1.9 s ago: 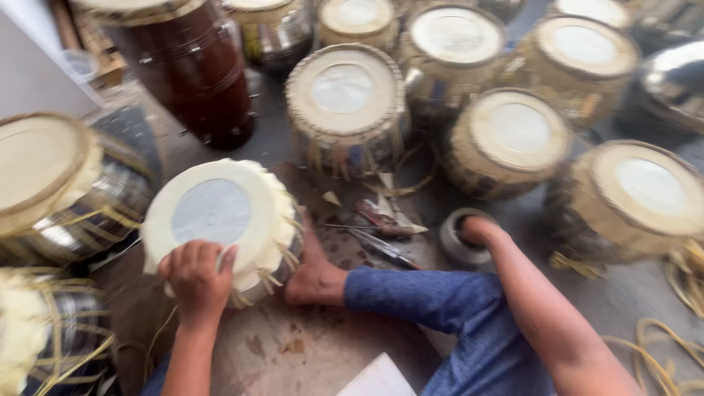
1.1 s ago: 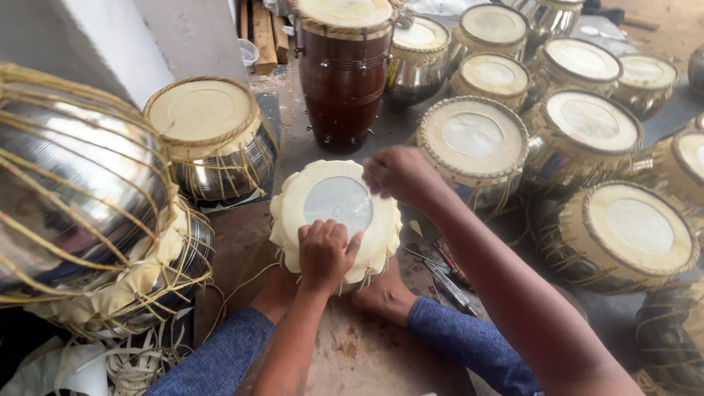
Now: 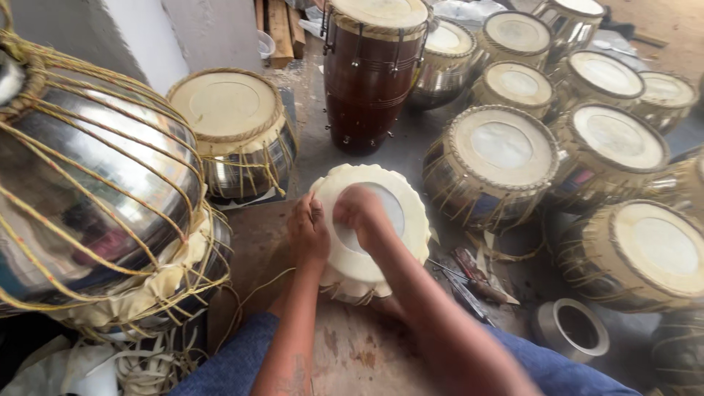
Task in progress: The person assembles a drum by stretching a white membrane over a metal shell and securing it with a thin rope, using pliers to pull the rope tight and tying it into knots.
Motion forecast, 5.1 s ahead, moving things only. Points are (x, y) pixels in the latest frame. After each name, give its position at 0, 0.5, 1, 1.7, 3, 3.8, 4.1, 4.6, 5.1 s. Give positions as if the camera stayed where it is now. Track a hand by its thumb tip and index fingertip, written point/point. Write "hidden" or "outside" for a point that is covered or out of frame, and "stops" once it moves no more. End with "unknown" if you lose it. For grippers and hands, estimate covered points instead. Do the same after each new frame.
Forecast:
small steel drum with white membrane and rope lacing: (366, 231) (364, 235) (365, 231) (361, 226) (353, 230) (362, 230) (358, 224) (362, 212) (351, 215)
left hand: (316, 205)/(311, 193) (318, 204)/(307, 194) (310, 197)/(306, 189) (288, 200)/(306, 189) (280, 204)/(292, 192) (317, 215)/(302, 194) (393, 258)/(382, 223) (365, 169)/(356, 151) (333, 163)/(335, 153)
right hand: (349, 199)/(342, 200) (383, 205)/(375, 195) (346, 292)/(373, 238) (314, 306)/(305, 265) (324, 189)/(320, 169) (420, 343)/(416, 319) (432, 343)/(428, 334) (435, 343)/(430, 334) (377, 271)/(382, 255)

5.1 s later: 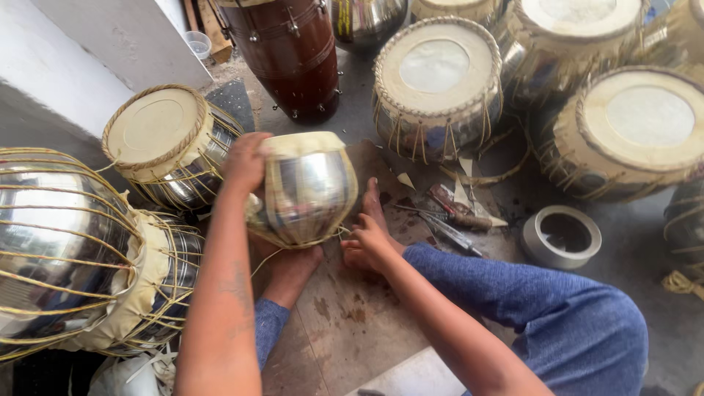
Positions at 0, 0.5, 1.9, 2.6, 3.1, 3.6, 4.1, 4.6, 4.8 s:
small steel drum with white membrane and rope lacing: (303, 189) (300, 182) (303, 208) (299, 201) (301, 209) (303, 207) (300, 197) stops
blue-handled pliers: hidden hidden hidden outside outside outside outside (339, 395) outside
left hand: (265, 146)/(266, 135) (271, 147)/(263, 127) (257, 220)/(244, 197) (339, 194)/(288, 166) (311, 252)/(297, 238) (337, 233)/(335, 234) (323, 213)/(323, 216) stops
right hand: (352, 232)/(359, 215) (298, 290)/(291, 254) (356, 229)/(357, 217) (350, 191)/(355, 184) (337, 252)/(338, 245) (378, 343)/(382, 341) (381, 374)/(378, 355) (378, 392)/(373, 363) (390, 370)/(378, 365)

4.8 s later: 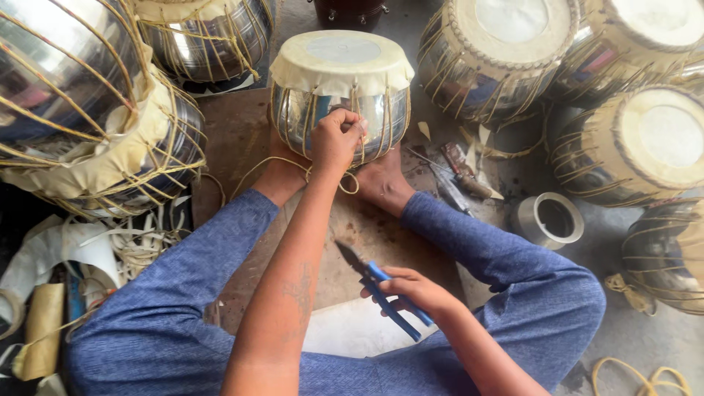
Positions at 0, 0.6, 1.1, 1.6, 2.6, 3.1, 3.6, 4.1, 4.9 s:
small steel drum with white membrane and rope lacing: (341, 97) (338, 99) (339, 93) (338, 99) (341, 138) (340, 141) (341, 134) (334, 130) (334, 125)
blue-handled pliers: (377, 284) (406, 231) (378, 141) (370, 131) (375, 177) (378, 175) (377, 154) (366, 144) (365, 332)
left hand: (364, 121)/(362, 123) (362, 125)/(360, 128) (365, 127)/(361, 128) (367, 136)/(363, 136) (360, 159)/(352, 153) (364, 152)/(354, 147) (356, 142)/(353, 136) (343, 134)/(340, 140) (349, 151)/(345, 157)
right hand: (384, 288)/(369, 284) (401, 255)/(391, 224) (382, 181)/(387, 138) (391, 170)/(388, 122) (377, 172)/(380, 136) (371, 162)/(380, 149) (370, 150)/(378, 131) (368, 145)/(372, 128) (374, 178)/(387, 159)

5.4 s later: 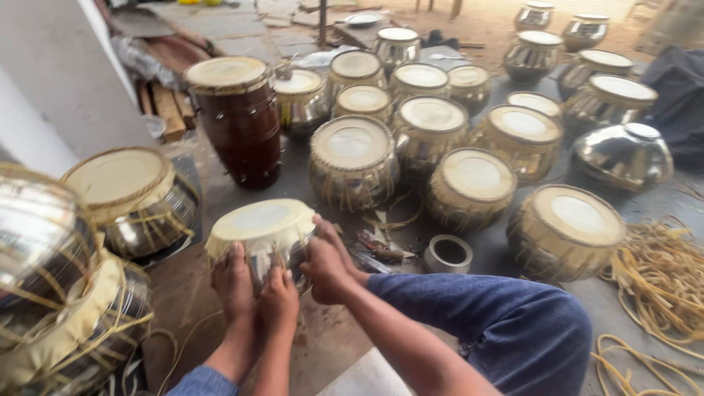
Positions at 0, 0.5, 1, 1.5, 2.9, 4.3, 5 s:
small steel drum with white membrane and rope lacing: (264, 244) (269, 239) (260, 260) (257, 260) (256, 265) (259, 255) (244, 259)
blue-handled pliers: outside outside outside outside (297, 298) (286, 255) (277, 263)
left hand: (288, 271)/(283, 274) (283, 273)/(277, 277) (294, 276)/(290, 277) (297, 270)/(292, 270) (273, 281)/(274, 283) (281, 277)/(286, 277) (224, 272)/(218, 271)
right hand: (301, 264)/(309, 256) (295, 281)/(300, 280) (304, 282)/(306, 269) (293, 290)/(292, 275) (300, 305)/(300, 289) (281, 252)/(288, 257) (285, 271)/(290, 264)

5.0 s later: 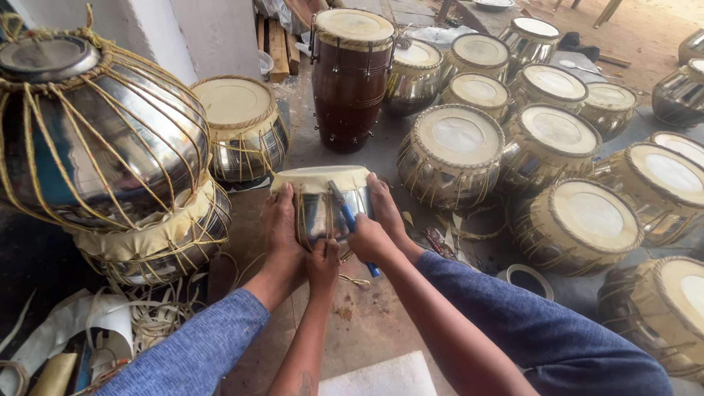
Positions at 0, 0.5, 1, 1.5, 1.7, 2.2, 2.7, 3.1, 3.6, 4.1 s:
blue-handled pliers: (351, 223) (358, 225) (382, 361) (382, 361) (382, 361) (382, 361) (382, 361) (382, 361) (367, 362) (376, 342)
left hand: (308, 216)/(300, 212) (333, 243)/(338, 251) (331, 246)/(334, 252) (336, 237)/(334, 235) (297, 217)/(312, 212) (344, 226)/(339, 224) (357, 244)/(352, 244) (358, 238)/(353, 237) (346, 244)/(349, 247) (338, 240)/(344, 244)
right hand: (354, 234)/(360, 228) (357, 247)/(368, 244) (394, 207)/(394, 207) (358, 234)/(358, 230) (356, 235)/(363, 231) (350, 271)/(353, 261) (368, 226)/(369, 221) (358, 262)/(360, 256) (379, 378)/(358, 358) (379, 345)/(369, 339)

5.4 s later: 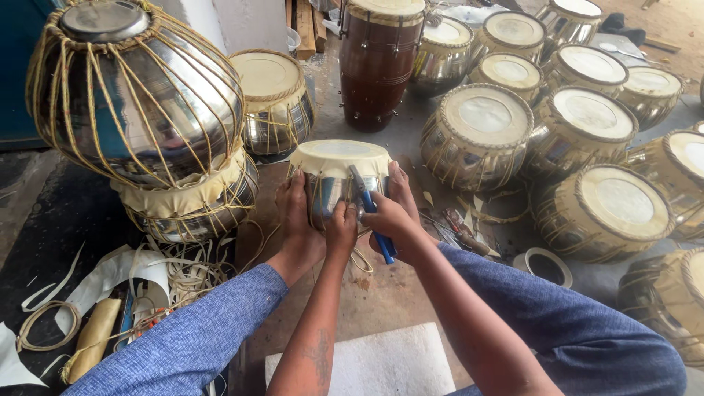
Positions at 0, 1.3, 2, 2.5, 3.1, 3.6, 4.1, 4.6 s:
small steel drum with white membrane and rope lacing: (340, 186) (340, 183) (335, 190) (346, 191) (341, 188) (349, 188) (358, 197) (357, 194)
blue-handled pliers: (371, 211) (392, 383) (392, 383) (392, 383) (392, 383) (400, 350) (411, 256) (388, 218)
left hand: (350, 206)/(350, 211) (348, 221)/(347, 224) (350, 232)/(345, 228) (372, 221)/(368, 220) (366, 206)/(366, 215) (361, 197)/(366, 204) (367, 209)/(369, 212) (368, 209)/(368, 211)
right hand: (366, 219)/(369, 211) (382, 216)/(383, 206) (360, 242)/(359, 238) (377, 216)/(383, 205) (375, 238)/(376, 224) (373, 301)/(377, 285) (395, 258)/(397, 233) (383, 219)/(386, 195)

